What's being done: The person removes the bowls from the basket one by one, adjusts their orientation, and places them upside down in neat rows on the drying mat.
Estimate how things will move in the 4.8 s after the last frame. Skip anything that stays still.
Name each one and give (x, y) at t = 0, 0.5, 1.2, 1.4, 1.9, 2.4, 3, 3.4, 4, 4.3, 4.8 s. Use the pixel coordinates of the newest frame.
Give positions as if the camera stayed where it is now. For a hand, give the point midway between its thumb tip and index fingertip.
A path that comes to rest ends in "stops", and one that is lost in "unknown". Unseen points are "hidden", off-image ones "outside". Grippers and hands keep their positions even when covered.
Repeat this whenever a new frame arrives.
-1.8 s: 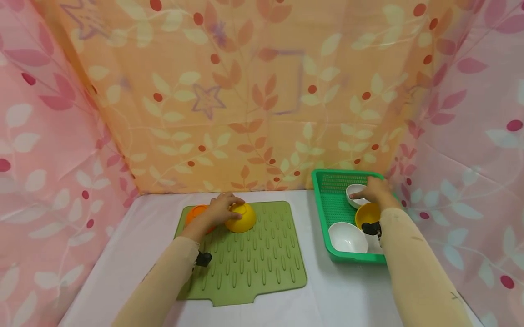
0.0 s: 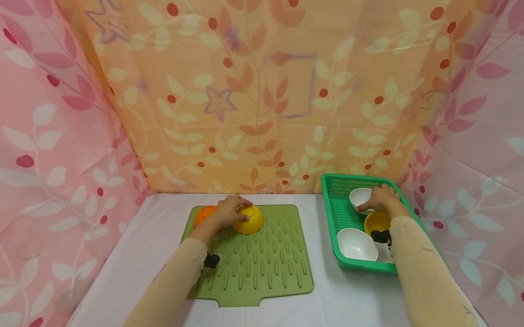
small white bowl: (361, 199) (360, 187) (350, 180) (342, 184) (310, 211) (284, 240) (276, 259) (275, 262) (277, 260) (276, 259) (278, 256)
left hand: (250, 213) (250, 213) (250, 213) (250, 213) (250, 213) (249, 213) (249, 212) (248, 211) (246, 214) (246, 239) (255, 254)
right hand: (366, 204) (362, 192) (350, 183) (342, 186) (310, 213) (282, 242) (275, 261) (273, 265) (276, 263) stops

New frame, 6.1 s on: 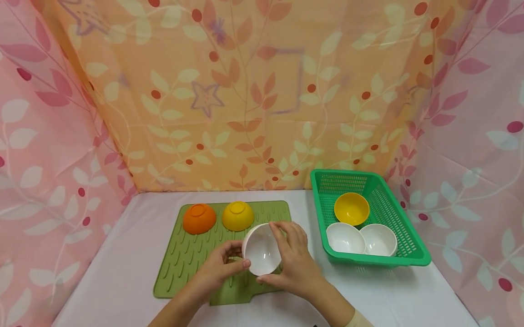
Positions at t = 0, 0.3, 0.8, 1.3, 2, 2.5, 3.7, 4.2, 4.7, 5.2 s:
small white bowl: (262, 249) (256, 244) (260, 249) (261, 248) (258, 245) (255, 244) (273, 207) (274, 213) stops
left hand: (248, 254) (244, 252) (246, 260) (249, 259) (245, 250) (242, 250) (263, 210) (264, 215) (268, 205) (272, 204)
right hand: (261, 255) (266, 246) (267, 248) (265, 249) (266, 245) (263, 248) (280, 211) (280, 216) stops

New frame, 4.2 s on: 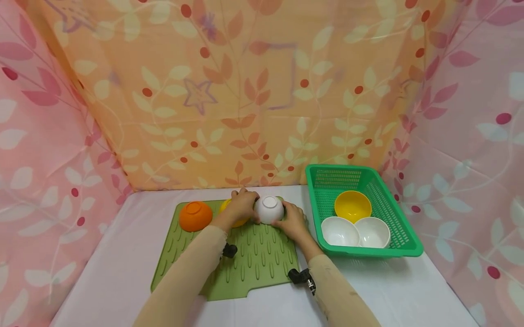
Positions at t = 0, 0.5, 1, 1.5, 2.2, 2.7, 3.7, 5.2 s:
yellow bowl: (353, 206) (353, 206) (353, 206) (353, 206) (353, 206) (353, 206) (345, 200) (345, 195)
left hand: (260, 212) (264, 202) (268, 201) stops
right hand: (276, 212) (275, 212) (275, 212) (275, 212) (275, 227) (330, 190) (348, 201) (348, 192)

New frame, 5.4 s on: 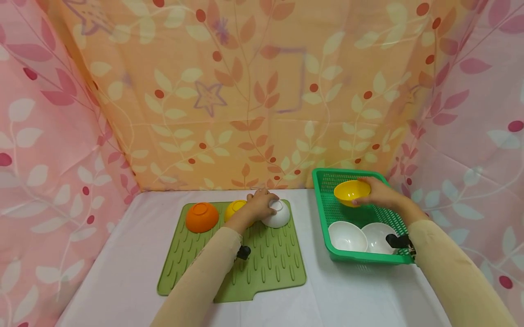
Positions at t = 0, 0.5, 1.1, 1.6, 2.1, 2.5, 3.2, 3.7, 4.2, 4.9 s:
yellow bowl: (352, 193) (346, 184) (323, 204) (296, 236) (282, 251) (279, 251) (279, 249) (274, 253) (271, 262) (269, 261)
left hand: (277, 207) (277, 207) (277, 207) (277, 207) (277, 206) (275, 200) (254, 230) (257, 258) (262, 265) (261, 265)
right hand: (355, 191) (350, 184) (326, 206) (300, 238) (285, 253) (282, 252) (282, 250) (278, 255) (275, 262) (273, 261)

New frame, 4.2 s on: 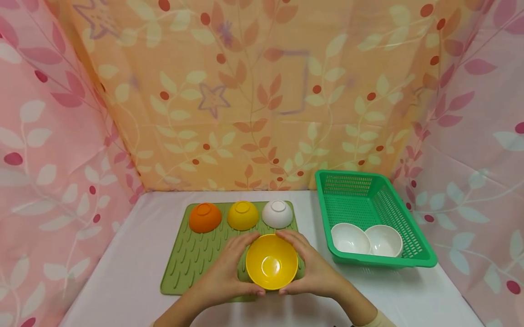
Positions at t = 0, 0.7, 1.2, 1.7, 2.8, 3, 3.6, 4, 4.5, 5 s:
yellow bowl: (272, 262) (270, 262) (269, 259) (261, 250) (271, 252) (273, 249) (273, 248) (265, 243) (268, 255) (272, 250)
left hand: (263, 265) (262, 265) (261, 261) (253, 250) (259, 256) (259, 257) (255, 251) (250, 246) (253, 253) (256, 253)
right hand: (276, 263) (275, 262) (275, 259) (278, 255) (279, 250) (281, 246) (281, 242) (279, 254) (274, 261) (281, 252)

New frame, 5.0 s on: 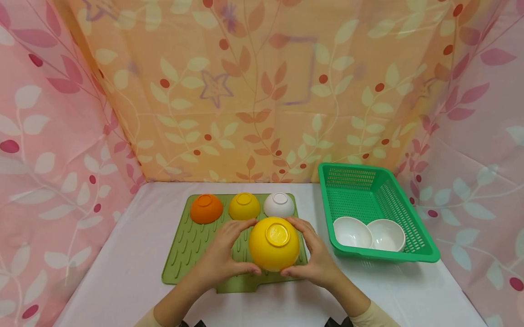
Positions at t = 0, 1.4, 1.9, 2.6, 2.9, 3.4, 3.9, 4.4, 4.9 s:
yellow bowl: (274, 244) (195, 242) stops
left hand: (258, 248) (182, 245) (183, 246) (193, 238) stops
right hand: (283, 247) (199, 243) (199, 247) (199, 247) (199, 245) (222, 215) (320, 196) (356, 227) (354, 233)

